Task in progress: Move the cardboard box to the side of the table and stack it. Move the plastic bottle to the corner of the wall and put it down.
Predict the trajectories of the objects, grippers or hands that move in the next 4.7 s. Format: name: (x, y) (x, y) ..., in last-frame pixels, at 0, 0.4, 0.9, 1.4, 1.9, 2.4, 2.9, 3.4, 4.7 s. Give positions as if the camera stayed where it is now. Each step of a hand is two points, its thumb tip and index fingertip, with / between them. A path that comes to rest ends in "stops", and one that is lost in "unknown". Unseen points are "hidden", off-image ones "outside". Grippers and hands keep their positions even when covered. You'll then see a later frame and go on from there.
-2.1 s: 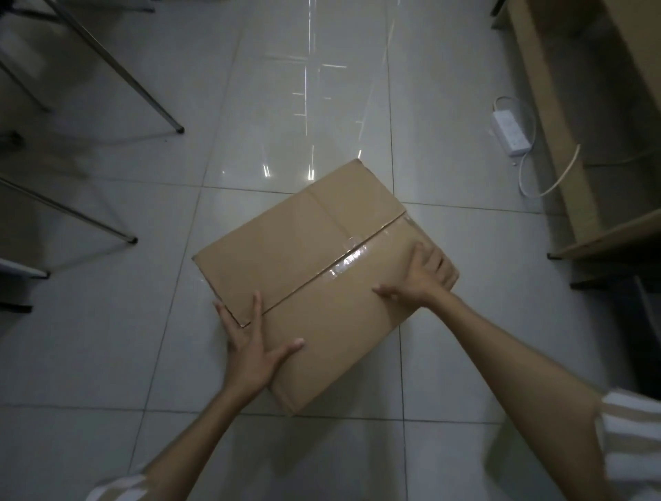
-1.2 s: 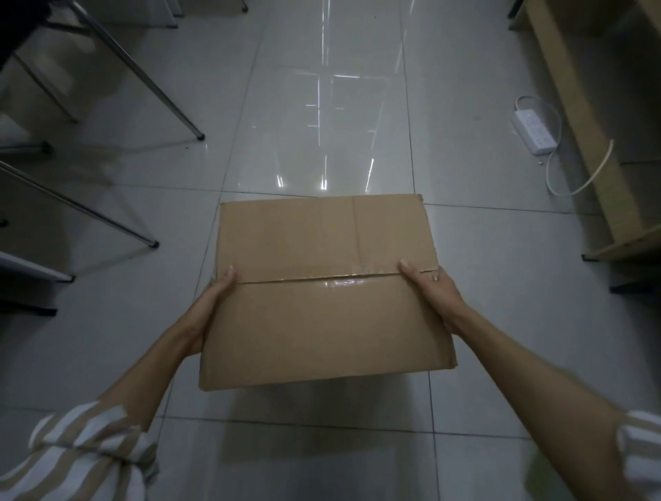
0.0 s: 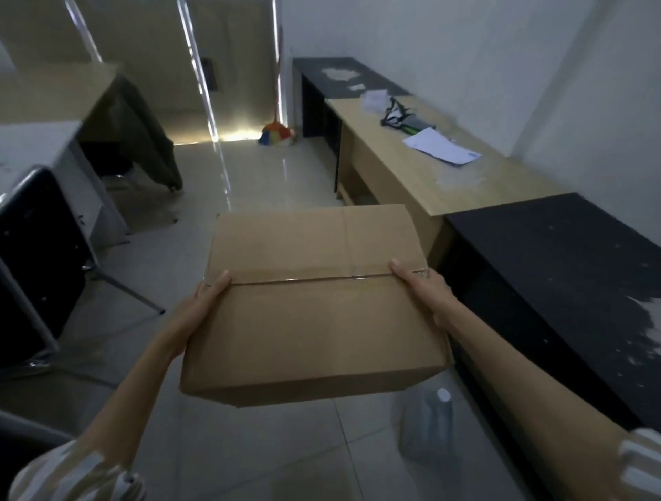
cardboard box with clear tape: (317, 297) (384, 365) outside outside hidden hidden outside outside hidden
left hand: (229, 272)/(224, 277) (272, 364)/(273, 346) outside unknown
right hand: (392, 261)/(401, 265) (593, 429)/(562, 401) unknown

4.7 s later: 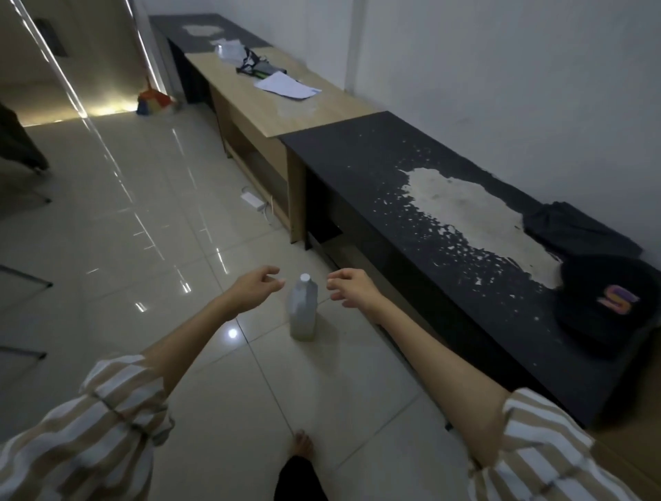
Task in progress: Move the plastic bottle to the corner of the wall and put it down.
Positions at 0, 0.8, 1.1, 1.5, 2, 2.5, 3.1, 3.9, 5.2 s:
plastic bottle with white cap: (303, 309) (300, 300) (300, 302) (295, 279) (316, 246) (396, 400) outside hidden outside
left hand: (284, 280)/(279, 270) (274, 284)/(273, 284) (274, 300)/(276, 300) (273, 262)/(278, 261) (302, 203)/(312, 204) (382, 329)/(398, 325) outside unknown
right hand: (329, 282)/(326, 282) (298, 296)/(308, 298) (294, 289)/(297, 295) (292, 257)/(296, 266) (314, 206)/(318, 220) (432, 334)/(433, 350) outside unknown

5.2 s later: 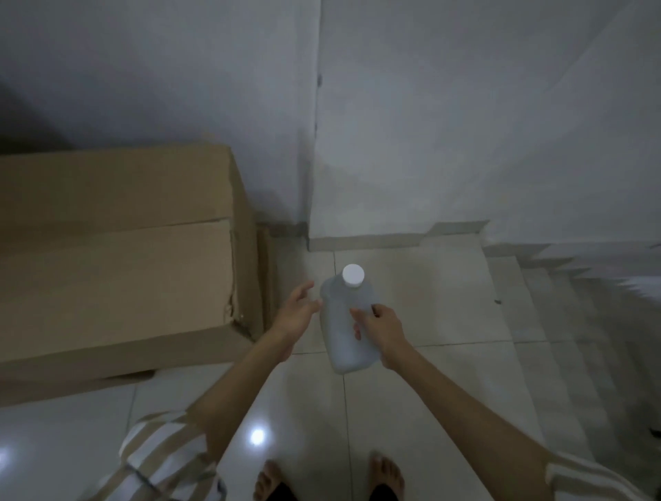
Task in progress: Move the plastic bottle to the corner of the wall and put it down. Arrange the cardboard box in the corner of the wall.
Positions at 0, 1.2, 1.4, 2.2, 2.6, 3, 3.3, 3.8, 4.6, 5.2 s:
plastic bottle with white cap: (350, 322) (332, 311) stops
left hand: (320, 299)/(312, 280) (243, 235)/(238, 198) (69, 265)/(69, 218) outside outside outside outside outside outside outside
right hand: (351, 310)/(358, 323) (317, 230)/(308, 225) (207, 224)/(194, 216) outside outside outside outside outside outside outside/(75, 366)

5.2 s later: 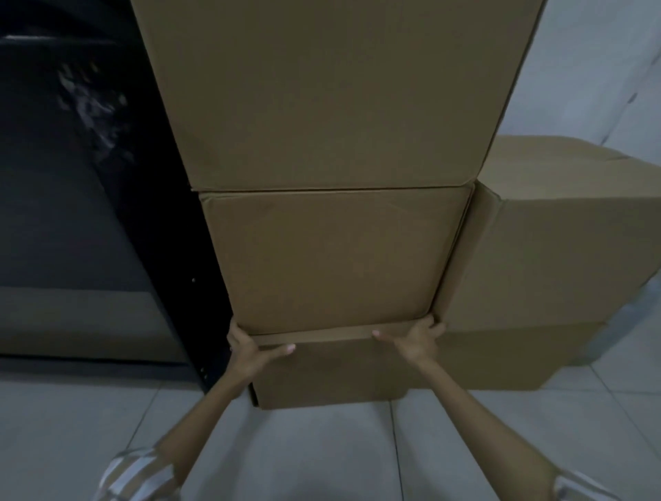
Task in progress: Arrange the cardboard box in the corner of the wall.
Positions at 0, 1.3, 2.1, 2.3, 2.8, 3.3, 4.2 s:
cardboard box with clear tape: (336, 88) (336, 88) (336, 88) (336, 88) (335, 38) (327, 80) (327, 80)
plain brown cardboard box: (336, 260) (329, 244) (326, 249) (326, 250) (321, 253) (322, 246) (322, 246)
plain brown cardboard box: (328, 370) (319, 352) stops
cardboard box with frayed corner: (553, 243) (553, 243) (553, 243) (553, 243) (553, 243) (553, 243) (526, 235)
left hand: (297, 346)/(237, 312) (256, 281)/(235, 269) (248, 284)/(226, 280) (248, 267)/(224, 262) (226, 161)/(185, 146) (319, 233)/(268, 196) (459, 310)/(426, 302)
right hand: (372, 333)/(429, 319) (378, 293)/(410, 285) (375, 301)/(410, 287) (371, 286)/(406, 276) (382, 181)/(450, 166) (382, 241)/(455, 210) (575, 317)/(594, 293)

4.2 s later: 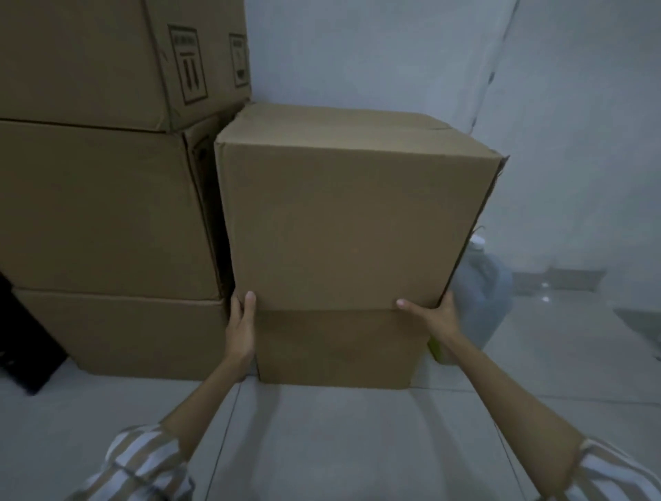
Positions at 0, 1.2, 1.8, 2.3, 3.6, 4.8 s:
plastic bottle with white cap: (477, 300) (477, 300) (477, 300) (470, 300) (437, 321) (464, 267)
cardboard box with frayed corner: (353, 212) (349, 214) (321, 210) stops
plain brown cardboard box: (339, 348) (326, 347) (313, 340) (313, 340) (313, 340) hidden
left hand: (251, 288)/(241, 282) (268, 292)/(227, 287) (388, 340)/(385, 318) (470, 318)/(462, 299) (330, 300)/(330, 314) (330, 241)/(337, 242)
right hand: (397, 303)/(433, 280) (389, 308)/(417, 294) (425, 325)/(428, 304) (484, 258)/(492, 272) (440, 275)/(434, 284) (399, 276)/(398, 263)

